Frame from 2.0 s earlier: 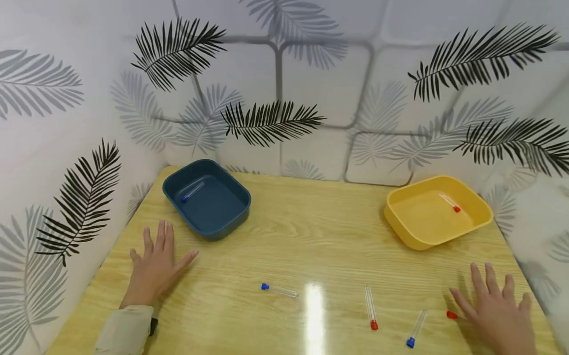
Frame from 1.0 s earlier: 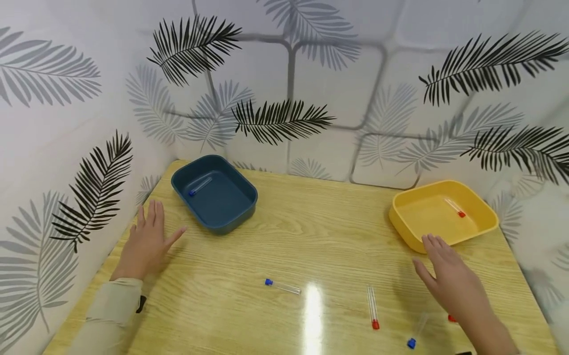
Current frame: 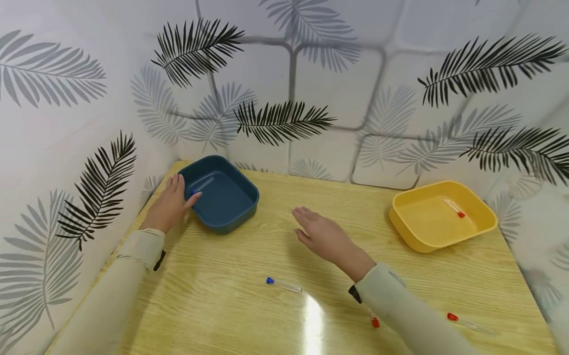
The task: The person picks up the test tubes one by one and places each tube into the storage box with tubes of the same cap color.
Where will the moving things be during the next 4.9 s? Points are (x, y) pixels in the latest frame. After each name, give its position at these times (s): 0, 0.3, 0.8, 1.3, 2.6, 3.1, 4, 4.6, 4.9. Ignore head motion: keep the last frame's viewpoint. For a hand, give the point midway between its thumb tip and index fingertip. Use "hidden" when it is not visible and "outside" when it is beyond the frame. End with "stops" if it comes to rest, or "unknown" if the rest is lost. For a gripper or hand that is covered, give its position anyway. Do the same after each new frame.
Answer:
dark blue storage box: (218, 194) (218, 194) (220, 193) (224, 194) (258, 204) (271, 206) (286, 212) stops
left hand: (199, 185) (198, 180) (200, 178) (204, 178) (244, 177) (260, 178) (277, 182) stops
right hand: (295, 218) (274, 213) (259, 210) (259, 214) (280, 238) (288, 246) (301, 256) stops

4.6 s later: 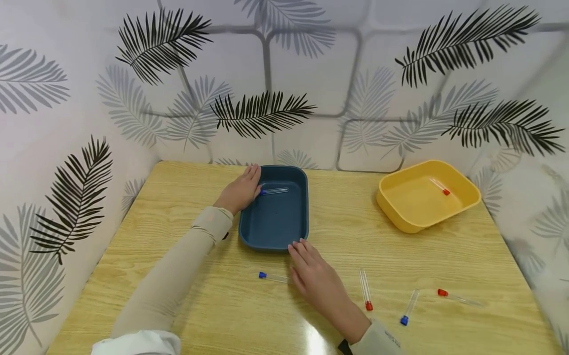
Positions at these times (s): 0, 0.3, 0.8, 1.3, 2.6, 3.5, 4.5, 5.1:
yellow storage box: (429, 195) (429, 195) (429, 195) (429, 195) (428, 195) (419, 197) (395, 204) (386, 207)
left hand: (264, 177) (265, 177) (273, 171) (335, 190) (400, 224) (396, 231) (395, 246) (392, 251)
right hand: (291, 252) (291, 251) (316, 237) (404, 211) (457, 200) (444, 191) (410, 183) (395, 181)

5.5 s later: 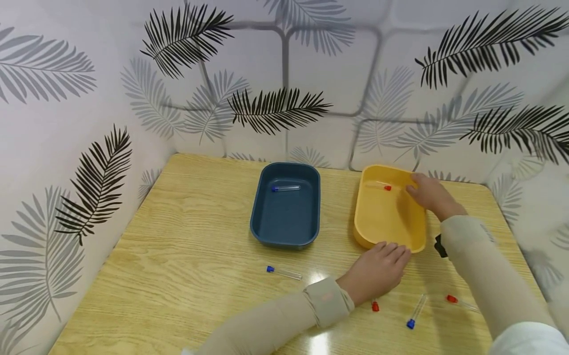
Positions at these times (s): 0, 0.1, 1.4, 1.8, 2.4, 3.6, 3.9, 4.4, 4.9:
yellow storage box: (390, 209) (389, 209) (368, 209) stops
red-capped test tube: (374, 304) (374, 304) (374, 304) (374, 304) (374, 304) (380, 287) stops
left hand: (398, 255) (396, 255) (381, 254) (380, 247) (348, 215) unknown
right hand: (400, 181) (397, 180) (375, 178) (380, 174) (419, 206) (369, 277) stops

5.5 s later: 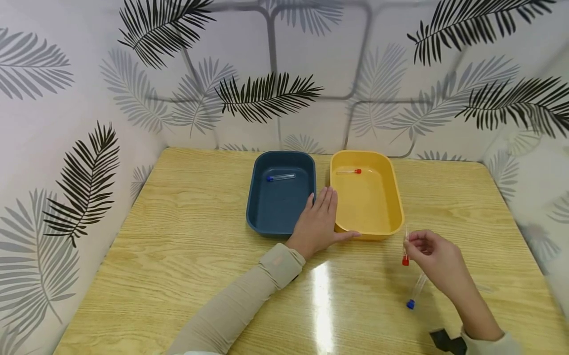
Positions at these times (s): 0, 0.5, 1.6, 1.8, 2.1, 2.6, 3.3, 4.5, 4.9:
red-capped test tube: (406, 247) (414, 219) (387, 178) (376, 177) (362, 177) (346, 186) (340, 196) stops
right hand: (395, 237) (401, 215) (376, 175) (368, 175) (357, 175) (345, 182) (338, 192) (355, 188) (379, 187)

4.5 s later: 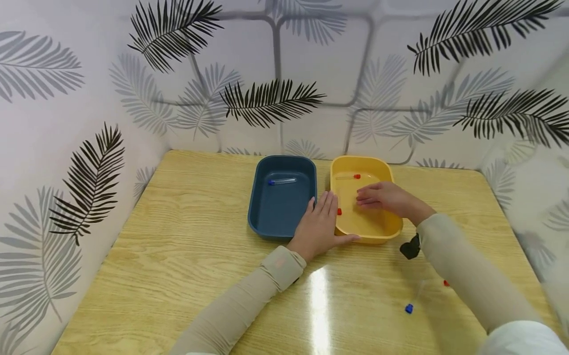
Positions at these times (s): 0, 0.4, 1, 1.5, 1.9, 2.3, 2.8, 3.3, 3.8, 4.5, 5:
red-capped test tube: (447, 284) (447, 284) (447, 284) (447, 284) (447, 284) (447, 284) (466, 282) (464, 278) (470, 251) (450, 209) (423, 189)
right hand: (355, 193) (379, 192) (438, 233) (473, 269) (467, 270) (452, 276) (446, 276) (447, 273) (453, 249) (433, 209) (412, 189)

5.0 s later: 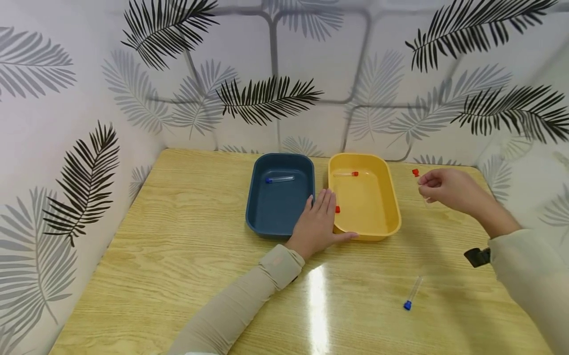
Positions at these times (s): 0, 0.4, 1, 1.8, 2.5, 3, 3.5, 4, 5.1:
red-capped test tube: (422, 187) (412, 176) (384, 179) (364, 184) (359, 189) (359, 194) (358, 194) (347, 197) (347, 197)
right hand: (409, 187) (397, 178) (374, 180) (357, 184) (353, 189) (352, 191) (352, 192) (354, 190) (380, 185)

